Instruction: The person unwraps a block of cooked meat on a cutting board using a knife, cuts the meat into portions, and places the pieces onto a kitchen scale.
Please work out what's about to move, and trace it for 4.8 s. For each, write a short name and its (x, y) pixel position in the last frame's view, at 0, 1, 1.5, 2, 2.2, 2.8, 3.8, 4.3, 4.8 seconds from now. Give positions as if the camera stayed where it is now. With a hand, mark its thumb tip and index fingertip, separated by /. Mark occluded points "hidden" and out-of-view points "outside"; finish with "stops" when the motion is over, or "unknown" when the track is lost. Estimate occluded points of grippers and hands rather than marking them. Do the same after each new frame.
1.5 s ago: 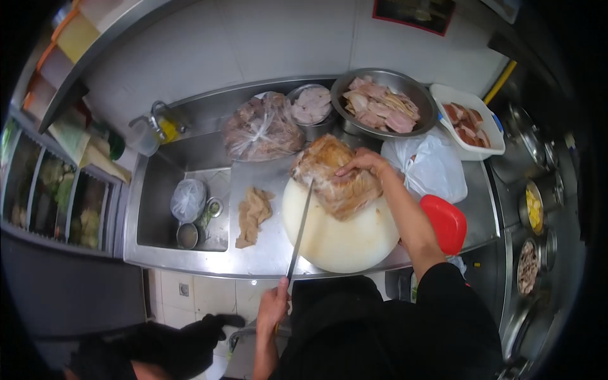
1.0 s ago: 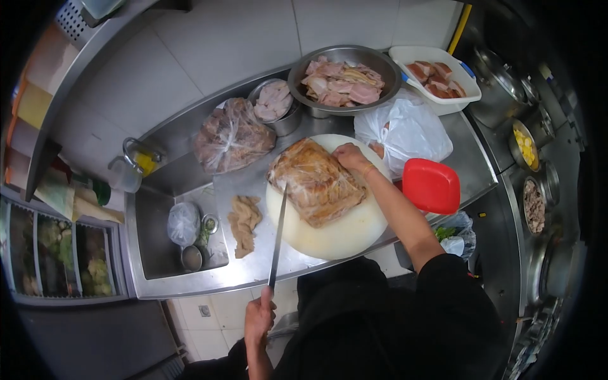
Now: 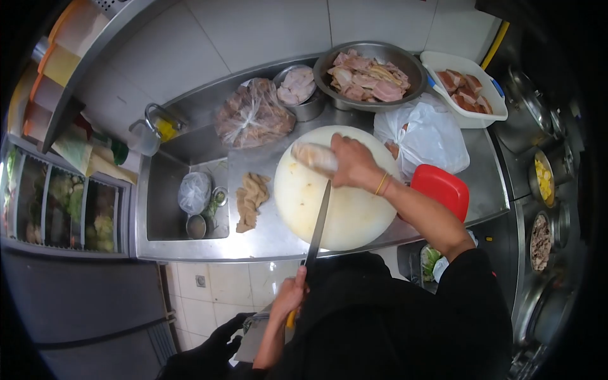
long knife with yellow handle: (314, 242) (286, 287) (294, 262) (304, 253) (302, 247) (305, 257) (282, 270) (293, 262) (281, 260)
block of cooked meat: (323, 160) (326, 192) (330, 184) (332, 181) (335, 169) (336, 181) (336, 187) (337, 168) (338, 185)
clear plastic wrap: (318, 158) (347, 163) (336, 176) (337, 170) (333, 138) (349, 135) (335, 179) (329, 136) (337, 146)
left hand: (302, 265)/(306, 295) (273, 309)/(284, 333) (281, 292)/(291, 317) (290, 286)/(298, 313) (290, 279)/(301, 306) (290, 285)/(297, 312) (264, 308)/(278, 336) (277, 295)/(288, 323) (273, 288)/(286, 313)
right hand: (338, 178)/(337, 145) (367, 125)/(368, 124) (333, 158)/(341, 145) (334, 121)/(333, 130) (329, 100)/(325, 110) (366, 94)/(354, 104) (322, 138)/(336, 139) (320, 104)/(337, 120) (313, 129)/(332, 116)

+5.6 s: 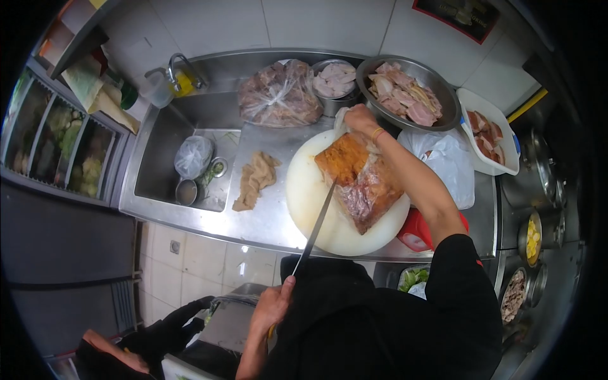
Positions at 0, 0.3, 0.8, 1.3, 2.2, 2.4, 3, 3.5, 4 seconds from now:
long knife with yellow handle: (308, 249) (309, 247) (308, 242) (304, 248) (322, 231) (304, 227) (297, 210) (308, 176) (305, 194)
clear plastic wrap: (359, 166) (365, 159) (359, 166) (370, 173) (452, 112) (435, 120) (565, 266) (476, 322) (418, 293)
left hand: (290, 277)/(288, 307) (291, 274)/(287, 301) (291, 274)/(288, 299) (285, 282)/(282, 307) (300, 260)/(295, 287) (286, 257)/(287, 283) (282, 233)/(283, 262) (289, 202)/(282, 233) (297, 226)/(290, 256)
right hand: (347, 113)/(349, 118) (357, 112)/(360, 115) (359, 136)/(369, 130) (378, 134)/(371, 130) (489, 77)/(480, 75) (467, 90)/(451, 81) unknown

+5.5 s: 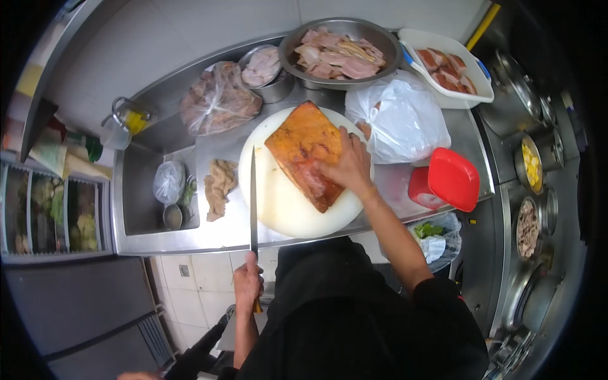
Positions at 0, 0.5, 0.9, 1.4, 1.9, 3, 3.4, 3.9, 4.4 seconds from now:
long knife with yellow handle: (254, 223) (248, 229) (251, 231) (252, 232) (251, 236) (250, 225) (248, 203) (254, 179) (256, 182)
block of cooked meat: (309, 155) (303, 163) (295, 172) (300, 184) (304, 179) (301, 152) (302, 147) stops
left hand: (249, 252)/(261, 275) (246, 257)/(261, 279) (247, 263)/(262, 284) (245, 264)/(255, 286) (243, 266)/(255, 287) (245, 259)/(259, 280) (240, 230)/(254, 248) (247, 219)/(258, 242) (250, 221)/(259, 244)
right hand: (318, 162)/(344, 130) (307, 157)/(302, 141) (299, 168)/(286, 137) (306, 185)/(299, 146) (289, 213)/(274, 176) (297, 162)/(291, 139) (276, 154)/(270, 121) stops

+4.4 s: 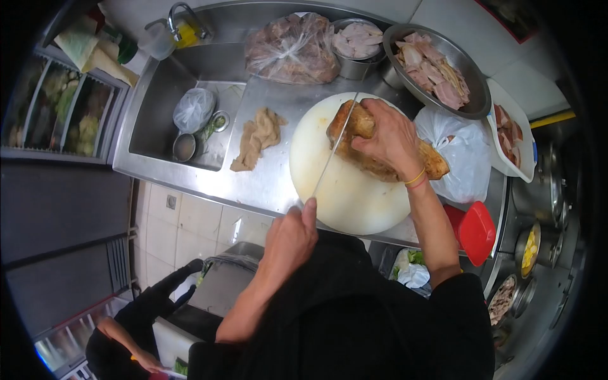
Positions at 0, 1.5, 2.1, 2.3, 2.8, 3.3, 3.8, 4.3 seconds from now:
long knife with yellow handle: (329, 160) (314, 181) (321, 164) (326, 153) (329, 148) (308, 187) (294, 177) (250, 176)
block of cooked meat: (382, 142) (378, 144) (380, 144) (381, 145) (381, 146) (379, 157) (370, 181) (372, 172)
left hand: (309, 200)/(301, 224) (301, 209)/(289, 232) (311, 192)/(299, 216) (311, 184)/(301, 205) (317, 186)/(306, 187) (288, 227)/(281, 248) (275, 210)/(273, 236) (238, 214)/(252, 240)
right hand: (360, 136)/(366, 106) (359, 135)/(362, 104) (359, 136)/(362, 105) (358, 136)/(363, 105) (358, 139)/(364, 107) (353, 158)/(357, 126) (338, 198)/(342, 167) (336, 193)/(341, 173)

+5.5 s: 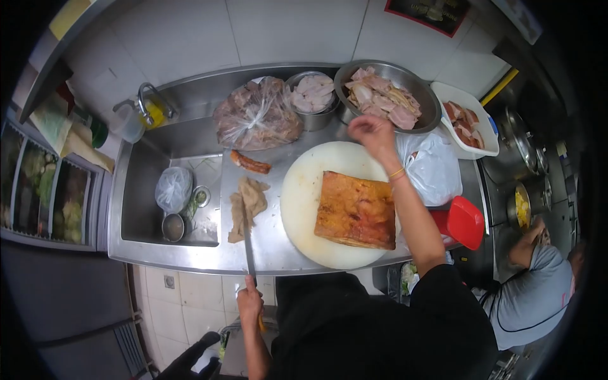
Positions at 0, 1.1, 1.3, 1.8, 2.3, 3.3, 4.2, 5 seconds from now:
long knife with yellow handle: (249, 252) (260, 246) (250, 228) (261, 268) (310, 306) (286, 276) (270, 267) (295, 260)
block of cooked meat: (356, 210) (356, 210) (356, 210) (356, 210) (352, 213) (353, 218) (342, 202) (352, 178)
short trimmed slice of meat: (250, 162) (241, 165) (263, 121) (414, 110) stops
crumpled brown cloth: (248, 205) (256, 205) (244, 188) stops
left hand: (246, 275)/(262, 298) (256, 267)/(262, 285) (247, 244)/(255, 269) (258, 300)/(269, 325) (305, 341)/(312, 361) (281, 306)/(286, 330) (267, 302)/(275, 319) (291, 290)/(299, 309)
right hand: (351, 129)/(350, 126) (234, 171)/(238, 165) (266, 122)/(278, 128) (398, 137)/(403, 120) (376, 195)/(377, 184) (354, 259)/(352, 258) (357, 227)/(345, 200) (361, 187)/(362, 165)

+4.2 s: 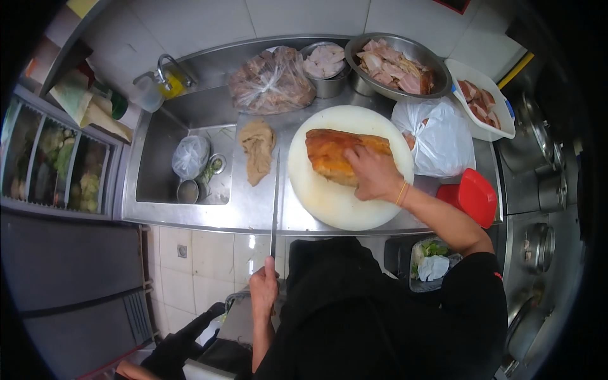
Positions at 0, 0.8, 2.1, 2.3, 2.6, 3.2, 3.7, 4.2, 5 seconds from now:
long knife with yellow handle: (275, 223) (299, 216) (336, 154) (330, 185) (332, 164) (331, 155) (323, 209) (323, 182) (318, 188)
block of cooked meat: (348, 158) (359, 135) (364, 149) (364, 149) (363, 148) (362, 148) (359, 149) (359, 149) (366, 150)
long trimmed slice of meat: hidden hidden hidden hidden hidden hidden (322, 143) (322, 143) (309, 193)
left hand: (268, 258)/(276, 279) (292, 246)/(300, 269) (329, 189)/(327, 217) (325, 220)/(322, 244) (326, 195)/(325, 223) (326, 189)/(324, 216) (319, 240)/(314, 264) (320, 208)/(315, 233) (312, 212)/(309, 232)
right hand: (362, 184)/(350, 155) (367, 143)/(369, 124) (352, 155)/(352, 121) (352, 153)/(354, 122) (350, 155)/(352, 125) (348, 157)/(349, 124) (349, 157)/(348, 123) (351, 158)/(347, 123) (355, 158)/(354, 125)

